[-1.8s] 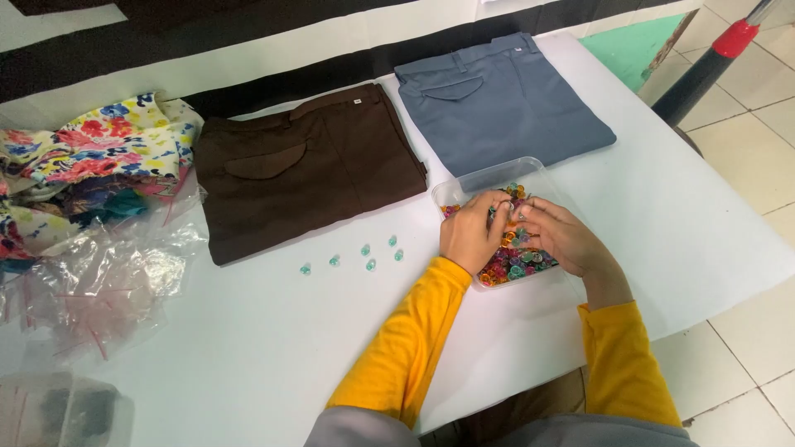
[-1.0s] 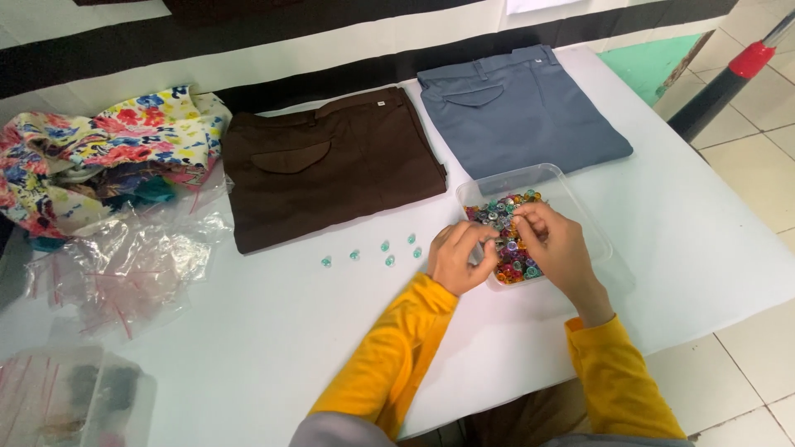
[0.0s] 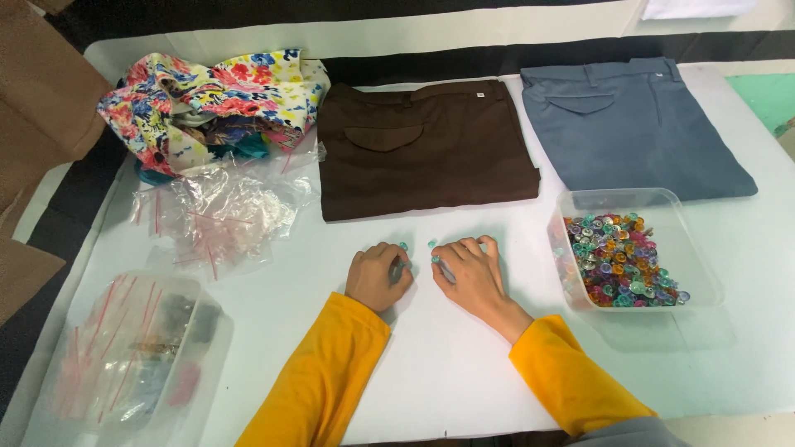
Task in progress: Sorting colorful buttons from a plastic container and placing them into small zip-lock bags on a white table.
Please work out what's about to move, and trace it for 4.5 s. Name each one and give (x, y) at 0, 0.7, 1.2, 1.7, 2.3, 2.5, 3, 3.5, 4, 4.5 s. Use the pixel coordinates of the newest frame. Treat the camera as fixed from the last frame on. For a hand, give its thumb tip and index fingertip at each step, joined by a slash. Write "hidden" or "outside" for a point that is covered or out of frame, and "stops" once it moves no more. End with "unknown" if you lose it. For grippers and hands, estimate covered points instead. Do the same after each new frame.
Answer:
left hand: (406, 269)/(404, 262) (405, 262)/(409, 255) (410, 269)/(409, 255) (408, 269)/(408, 254) (516, 301)/(531, 284) (588, 272)/(607, 237) (588, 265)/(586, 237) (608, 251)/(604, 232) (606, 248)/(608, 226) (615, 248)/(616, 223)
right hand: (436, 262)/(435, 256) (435, 265)/(434, 256) (434, 268)/(435, 254) (439, 267)/(440, 253) (576, 264)/(575, 252) (587, 292)/(593, 239) (594, 280)/(599, 236) (632, 250)/(624, 229) (642, 245)/(631, 224) (637, 249)/(633, 227)

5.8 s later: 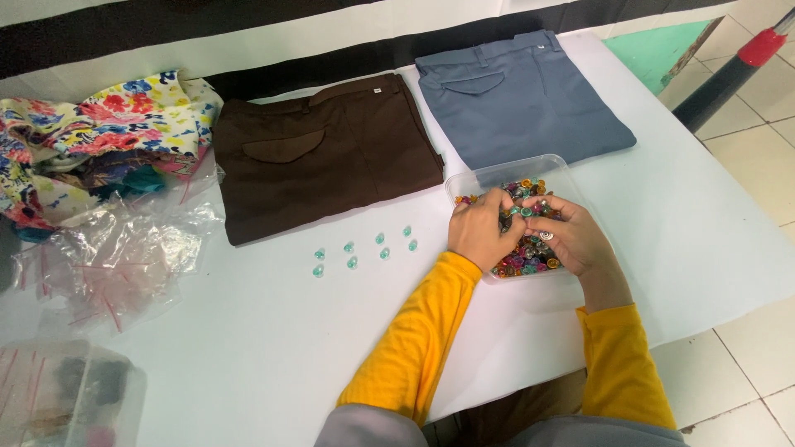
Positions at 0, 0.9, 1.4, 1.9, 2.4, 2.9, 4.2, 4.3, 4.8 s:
translucent teal button: hidden hidden (507, 207) (400, 233) (293, 285) hidden (292, 282) stops
translucent teal button: hidden hidden (518, 203) (448, 217) (307, 261) hidden (291, 265) stops
left hand: (519, 218)/(506, 209) (513, 218)/(499, 216) (513, 213)/(501, 210) (405, 238)/(396, 234) (295, 289)/(294, 279) (293, 288)/(284, 270) (208, 327)/(194, 312) (200, 324)/(179, 300) (197, 302)/(173, 280)
right hand: (525, 222)/(522, 202) (522, 205)/(516, 200) (523, 204)/(516, 195) (450, 222)/(447, 212) (308, 263)/(306, 258) (295, 266)/(296, 259) (233, 345)/(219, 335) (224, 333)/(206, 318) (193, 302)/(178, 285)

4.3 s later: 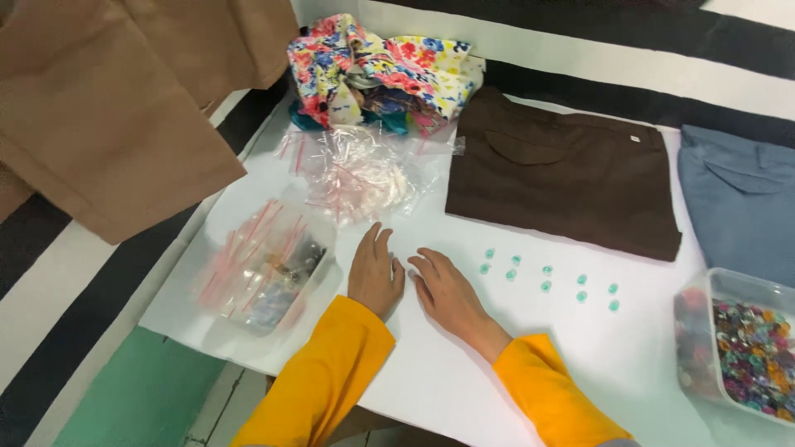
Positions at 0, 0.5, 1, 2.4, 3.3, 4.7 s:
small clear zip-lock bag: hidden hidden hidden (499, 239) (506, 257) (512, 262)
left hand: (392, 258)/(389, 230) (386, 237)/(381, 210) (399, 231)/(402, 218) (457, 225)/(447, 221) (511, 281)/(513, 237) (520, 287)/(528, 250)
right hand: (417, 279)/(409, 259) (392, 237)/(387, 217) (406, 228)/(404, 224) (532, 263)/(525, 256) (519, 277)/(503, 267) (537, 267)/(541, 257)

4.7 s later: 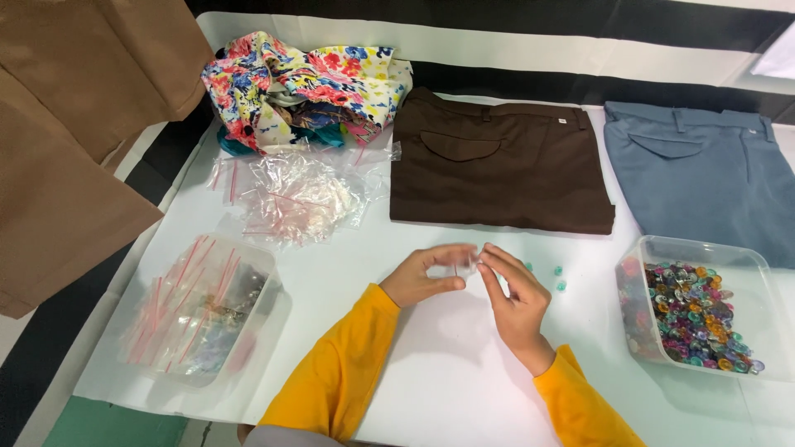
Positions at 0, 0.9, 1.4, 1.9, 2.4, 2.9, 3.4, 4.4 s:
small clear zip-lock bag: (457, 264) (458, 291) (459, 288) (427, 249) (443, 271) (456, 295) (447, 275) (481, 286)
translucent teal button: (496, 264) (496, 264) (496, 264) (496, 264) hidden hidden hidden (541, 270)
left hand: (469, 288)/(473, 248) (463, 263)/(491, 281) (460, 257)/(485, 270) (399, 219)/(440, 215) (431, 235)/(467, 240) (466, 263)/(490, 276) (434, 231)/(474, 244) (480, 254)/(506, 257)
right hand: (480, 266)/(482, 256) (485, 280)/(468, 267) (489, 272)/(481, 288) (458, 287)/(455, 259) (472, 275)/(468, 269) (482, 272)/(474, 268) (499, 258)/(490, 243) (544, 279)/(547, 264)

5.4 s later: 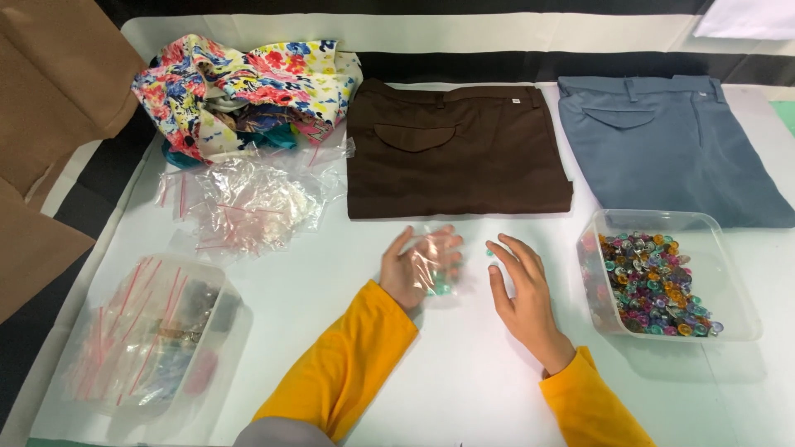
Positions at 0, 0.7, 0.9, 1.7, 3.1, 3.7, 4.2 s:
small clear zip-lock bag: (435, 266) (448, 276) (457, 286) (453, 277) (429, 253) (465, 292) (465, 299)
translucent teal button: (489, 252) (492, 257) (496, 258) (525, 308) hidden hidden hidden
left hand: (410, 226)/(450, 229) (435, 244)/(467, 245) (455, 259)/(482, 257) (439, 238)/(469, 248) (401, 219)/(440, 218) (463, 259)/(494, 266) (465, 264)/(498, 281)
right hand: (492, 269)/(489, 245) (496, 267)/(491, 257) (506, 263)/(505, 253) (535, 324)/(521, 298) (505, 273)/(502, 245) (509, 271)/(512, 264) (479, 295)/(475, 273)

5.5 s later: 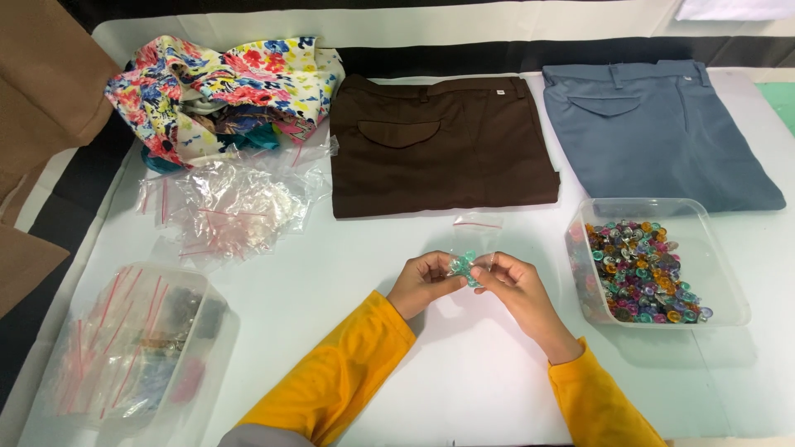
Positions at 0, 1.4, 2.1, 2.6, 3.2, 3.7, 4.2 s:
small clear zip-lock bag: (471, 252) (487, 262) (471, 256) (482, 268) (474, 265) stops

